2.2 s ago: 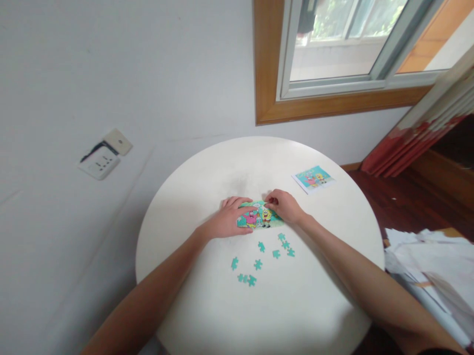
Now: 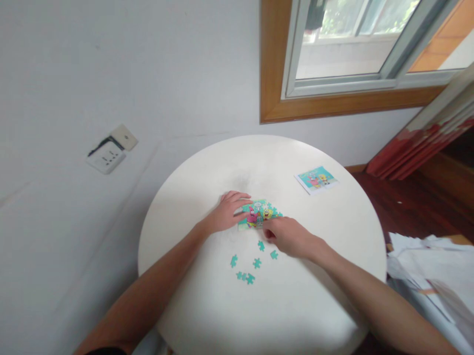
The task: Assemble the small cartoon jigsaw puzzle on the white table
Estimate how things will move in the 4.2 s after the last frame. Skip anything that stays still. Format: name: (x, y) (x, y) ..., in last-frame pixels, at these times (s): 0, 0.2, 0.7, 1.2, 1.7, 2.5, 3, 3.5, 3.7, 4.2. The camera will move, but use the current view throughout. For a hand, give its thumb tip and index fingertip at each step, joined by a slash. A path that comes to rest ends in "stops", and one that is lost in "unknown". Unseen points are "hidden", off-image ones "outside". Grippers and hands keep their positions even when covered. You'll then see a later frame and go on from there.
teal jigsaw piece: (266, 233) (268, 207) (264, 203) (264, 202) hidden hidden hidden hidden hidden hidden
teal jigsaw piece: (282, 236) (282, 236) (282, 236) (282, 236) (282, 236) (272, 212) (270, 199) (270, 196) (270, 198) (275, 195)
left hand: (250, 214)/(254, 205) (255, 219)/(259, 210) (255, 223)/(262, 212) (255, 224)/(262, 212) (255, 230)/(262, 211) stops
right hand: (273, 235)/(269, 238) (270, 208)/(267, 210) (268, 204)/(264, 207) (278, 198)/(267, 201) (283, 205)/(274, 209) (276, 217)/(272, 218) (271, 199)/(270, 201) (275, 196)/(268, 197) (280, 199)/(268, 200) (285, 195)/(274, 195)

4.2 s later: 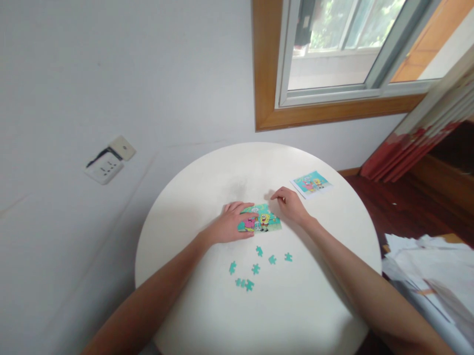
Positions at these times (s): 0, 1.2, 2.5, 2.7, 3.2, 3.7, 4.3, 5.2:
teal jigsaw piece: (272, 259) hidden (266, 238) (266, 237) (269, 238) stops
joined teal jigsaw pieces: (240, 283) (240, 283) (240, 283) (240, 283) (240, 283) (240, 283) (239, 287) (272, 197)
right hand: (281, 200)/(271, 201) (276, 259)/(269, 262) (276, 240)/(272, 245) (271, 238)/(269, 243) (246, 260)/(244, 264) (245, 287)/(251, 282) (245, 284)/(238, 281) (273, 199)/(270, 198)

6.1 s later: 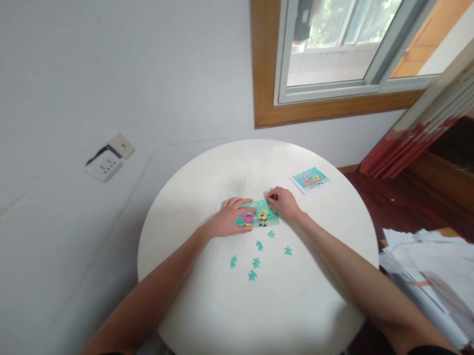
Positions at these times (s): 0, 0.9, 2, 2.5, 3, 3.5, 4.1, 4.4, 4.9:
teal jigsaw piece: (271, 234) (268, 231) (272, 202) (272, 201) (272, 198) (270, 197) hidden hidden hidden
right hand: (270, 199)/(267, 201) (273, 236)/(271, 237) (274, 199)/(273, 201) (274, 200)/(273, 202) (275, 199)/(272, 200) (273, 199)/(271, 199) (263, 249)/(260, 246) (262, 248)/(258, 244) (258, 267)/(256, 263)

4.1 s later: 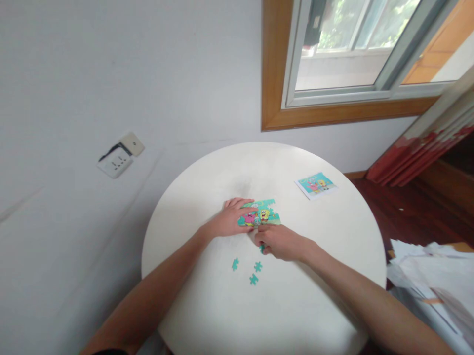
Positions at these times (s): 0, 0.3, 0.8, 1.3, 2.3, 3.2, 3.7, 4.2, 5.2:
teal jigsaw piece: (258, 266) (258, 266) (258, 267) (264, 241) (273, 204) (272, 206) (273, 204) (272, 205) hidden
teal jigsaw piece: (262, 248) (262, 248) (262, 248) (262, 248) (262, 248) (262, 248) (262, 248) (262, 248) (263, 220)
right hand: (265, 253)/(263, 250) (264, 252)/(261, 248) (260, 272)/(257, 267) unknown

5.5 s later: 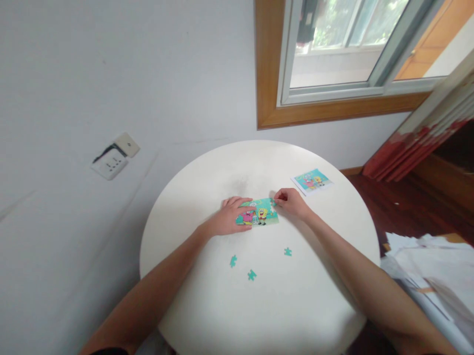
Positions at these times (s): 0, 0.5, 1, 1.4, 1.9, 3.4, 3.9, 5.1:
teal jigsaw piece: (287, 251) (287, 251) (287, 251) (287, 251) (287, 251) (269, 230) (265, 234) (280, 191)
right hand: (276, 201)/(274, 202) (274, 202)/(272, 203) (274, 203)/(274, 204) (276, 204)/(274, 205) (279, 203)/(271, 204) (276, 239)/(273, 237) (272, 241)/(268, 241) (279, 193)/(276, 193)

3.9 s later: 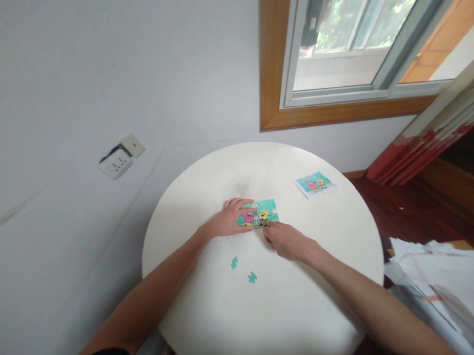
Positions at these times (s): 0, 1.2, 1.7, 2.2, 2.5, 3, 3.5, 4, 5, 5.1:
teal jigsaw piece: (267, 236) (282, 194) (276, 204) (276, 206) (276, 207) (276, 208) hidden hidden hidden hidden
teal jigsaw piece: (234, 262) (234, 262) (234, 262) (234, 262) (234, 262) (234, 262) (234, 262) (234, 264) (237, 211) (238, 212)
left hand: (252, 229)/(257, 211) (252, 224)/(256, 212) (254, 227)/(259, 212) (254, 228)/(260, 213) (254, 228)/(260, 213) (251, 229)/(257, 210) (225, 236)/(230, 227) (231, 270)/(235, 264) (239, 214)/(238, 214) (239, 214)/(238, 215)
right hand: (274, 243)/(270, 243) (282, 196)/(279, 195) (278, 205)/(277, 206) (277, 210)/(275, 212) (277, 210)/(275, 210) (274, 209)/(277, 210) (274, 204)/(277, 209) stops

